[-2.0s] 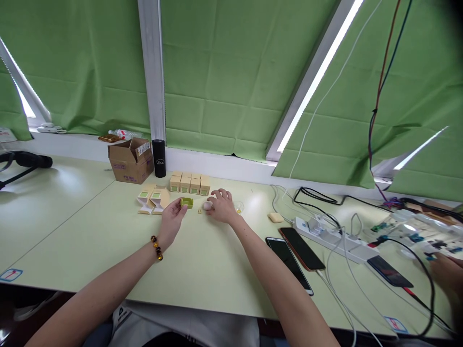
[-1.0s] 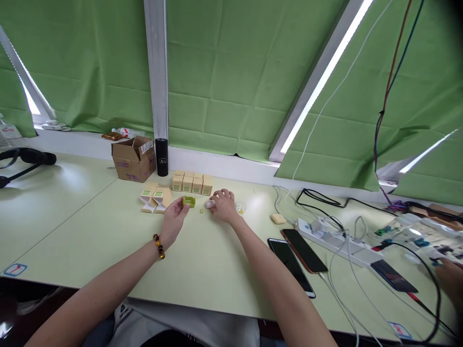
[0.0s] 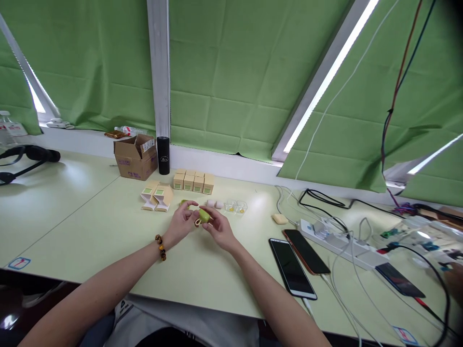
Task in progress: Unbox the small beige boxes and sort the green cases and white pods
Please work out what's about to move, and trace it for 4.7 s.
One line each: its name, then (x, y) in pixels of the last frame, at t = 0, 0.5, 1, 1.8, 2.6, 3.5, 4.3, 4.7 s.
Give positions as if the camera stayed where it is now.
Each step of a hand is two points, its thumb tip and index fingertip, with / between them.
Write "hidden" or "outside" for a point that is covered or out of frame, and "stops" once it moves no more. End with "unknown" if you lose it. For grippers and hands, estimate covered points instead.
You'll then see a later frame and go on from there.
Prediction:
green plastic case: (204, 216) (205, 217) (203, 211) (204, 215) (203, 214) (202, 222) (200, 211) (182, 196)
small yellow ring: (198, 222) (201, 212) hidden hidden hidden hidden (203, 217) (206, 205)
left hand: (199, 210)/(198, 207) (200, 217)/(206, 208) (199, 211)/(198, 209) (198, 216)/(198, 217) (203, 220)/(205, 206) (201, 222)/(209, 213) (199, 215)/(200, 205) (185, 199)/(179, 191)
right hand: (203, 222)/(201, 207) (213, 211)/(202, 222) (200, 223)/(208, 206) (202, 223)/(204, 209) (206, 221)/(205, 212) (211, 217)/(205, 218) (209, 222)/(204, 222) (212, 207)/(208, 207)

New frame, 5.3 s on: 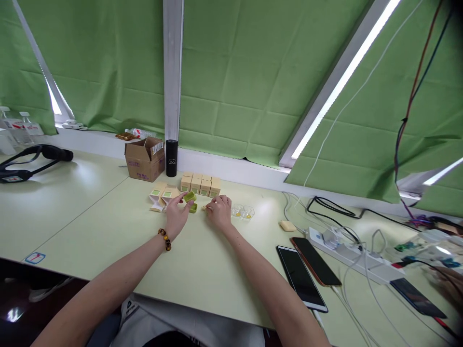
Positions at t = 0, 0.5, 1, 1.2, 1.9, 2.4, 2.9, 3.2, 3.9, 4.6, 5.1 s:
left hand: (193, 199)/(187, 193) (193, 201)/(188, 194) (192, 200)/(187, 192) (193, 200)/(187, 193) (190, 199)/(185, 192) (189, 200)/(186, 191) (187, 192)/(189, 191) (187, 190)/(188, 193) (189, 205)/(188, 208) (195, 208)/(195, 205) (185, 208)/(187, 204)
right hand: (209, 207)/(206, 208) (212, 211)/(210, 212) (211, 208)/(208, 208) (206, 208)/(205, 209) (195, 209)/(194, 209) (200, 208)/(198, 207) (200, 219)/(197, 217) (201, 240)/(196, 238) stops

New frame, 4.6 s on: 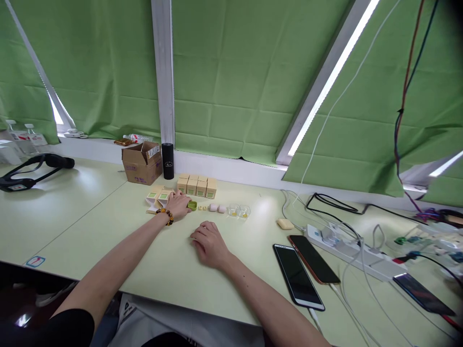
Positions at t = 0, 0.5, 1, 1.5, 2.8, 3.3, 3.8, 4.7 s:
small beige box with green label: (211, 191) (211, 191) (211, 191) (211, 191) (211, 191) (209, 213) (209, 218) (204, 220)
left hand: (192, 210)/(191, 206) (181, 209)/(184, 206) (178, 208)/(184, 202) (192, 222)/(194, 224) (192, 223)/(193, 226) (194, 210)/(197, 209) (212, 229)/(207, 208) (193, 227)/(197, 209)
right hand: (195, 241)/(191, 241) (196, 242)/(190, 241) (196, 242)/(191, 241) (201, 234)/(197, 232) (216, 192)/(214, 188) (220, 206)/(222, 203) (216, 215)/(222, 211) (219, 220)/(220, 213)

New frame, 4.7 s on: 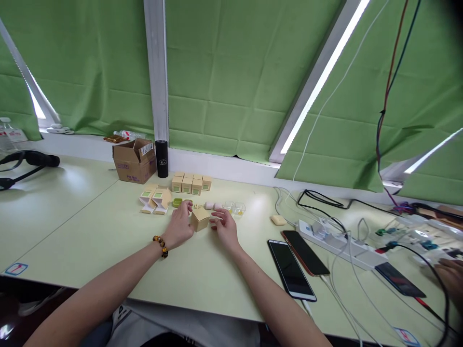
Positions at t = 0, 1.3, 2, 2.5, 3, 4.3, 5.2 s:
small beige box with green label: (200, 219) (202, 217) (205, 219) (205, 219) (206, 215) (203, 218) (193, 206)
left hand: (188, 226)/(193, 207) (197, 221)/(201, 209) (197, 222)/(207, 215) (197, 224)/(204, 211) (202, 223)/(206, 209) (198, 223)/(215, 215) (186, 211)/(193, 194)
right hand: (215, 218)/(216, 211) (208, 222)/(211, 209) (208, 227)/(214, 208) (217, 220)/(222, 207) (228, 210)/(231, 205) (210, 221)/(207, 223) (224, 212)/(226, 215)

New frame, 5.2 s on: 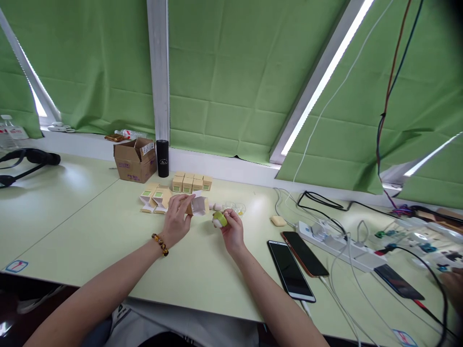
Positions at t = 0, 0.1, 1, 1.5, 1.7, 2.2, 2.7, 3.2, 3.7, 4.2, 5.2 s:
small beige box with green label: (194, 205) (194, 205) (190, 202) (188, 200) (190, 201) (190, 201) (192, 202) (192, 201) (194, 204) (206, 212) (208, 209)
clear plastic cover: hidden hidden (207, 217) (208, 228) stops
left hand: (187, 211)/(194, 194) (187, 211)/(196, 195) (187, 209)/(191, 191) (192, 208)/(187, 191) (191, 208)/(185, 190) (190, 201)/(186, 192) (187, 199)/(190, 196) (186, 199)/(190, 195) (187, 200)/(192, 198) (196, 209)/(199, 207) (203, 220)/(201, 203)
right hand: (225, 212)/(226, 215) (226, 214)/(226, 217) (210, 219)/(211, 225) (220, 210)/(215, 215) (227, 203)/(218, 215) (213, 220)/(214, 209) (212, 226)/(210, 215) (215, 229)/(211, 215) (214, 226)/(210, 212) (208, 222)/(209, 212) (209, 218)/(213, 210)

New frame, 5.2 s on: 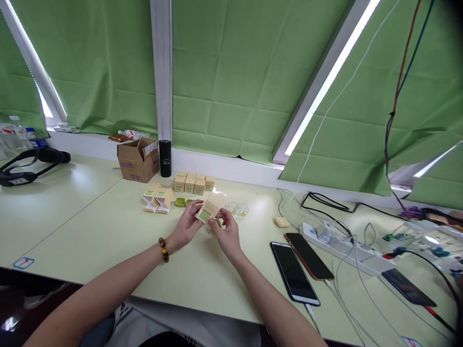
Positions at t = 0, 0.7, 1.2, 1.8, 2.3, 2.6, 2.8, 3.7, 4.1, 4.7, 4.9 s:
small beige box with green label: (210, 209) (213, 209) (215, 211) (215, 213) (207, 222) (208, 223) (209, 222) (155, 218) stops
left hand: (205, 220)/(203, 203) (206, 221)/(207, 206) (209, 225)/(207, 207) (205, 219)/(206, 213) (191, 212)/(197, 215) (191, 213)/(196, 216) (193, 216)/(194, 216) (149, 221)/(144, 213) (150, 219)/(148, 211) (191, 223)/(196, 209) (211, 233)/(215, 215)
right hand: (210, 218)/(215, 210) (215, 214)/(218, 209) (217, 213)/(216, 211) (219, 214)/(217, 213) (216, 222)/(224, 204) (227, 216)/(230, 205) (230, 214)/(231, 206) (227, 215)/(226, 209) stops

